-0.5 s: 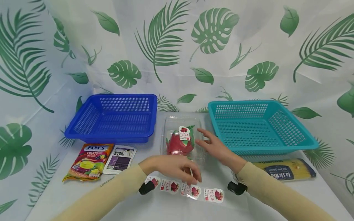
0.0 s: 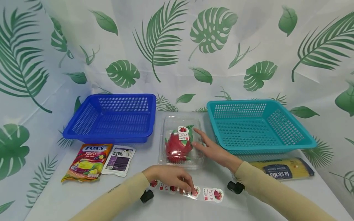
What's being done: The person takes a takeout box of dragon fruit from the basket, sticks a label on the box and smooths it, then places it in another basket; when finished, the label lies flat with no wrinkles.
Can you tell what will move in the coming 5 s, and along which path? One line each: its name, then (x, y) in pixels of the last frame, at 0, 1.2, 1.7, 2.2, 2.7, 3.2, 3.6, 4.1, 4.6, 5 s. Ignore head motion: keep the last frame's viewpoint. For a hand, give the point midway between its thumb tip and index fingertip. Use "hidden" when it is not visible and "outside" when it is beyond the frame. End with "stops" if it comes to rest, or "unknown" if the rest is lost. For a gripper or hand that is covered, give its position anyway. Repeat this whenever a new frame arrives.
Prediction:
clear plastic takeout box with dragon fruit: (181, 141) (180, 141) (189, 116) (199, 98) (213, 100) (237, 103) (250, 114) (254, 118) (253, 121) (252, 125)
left hand: (198, 190) (198, 190) (211, 166) (222, 134) (225, 134) (226, 132) stops
right hand: (200, 135) (198, 137) (212, 112) (224, 92) (237, 93) (258, 94) (269, 101) (271, 107) (268, 110) (268, 114)

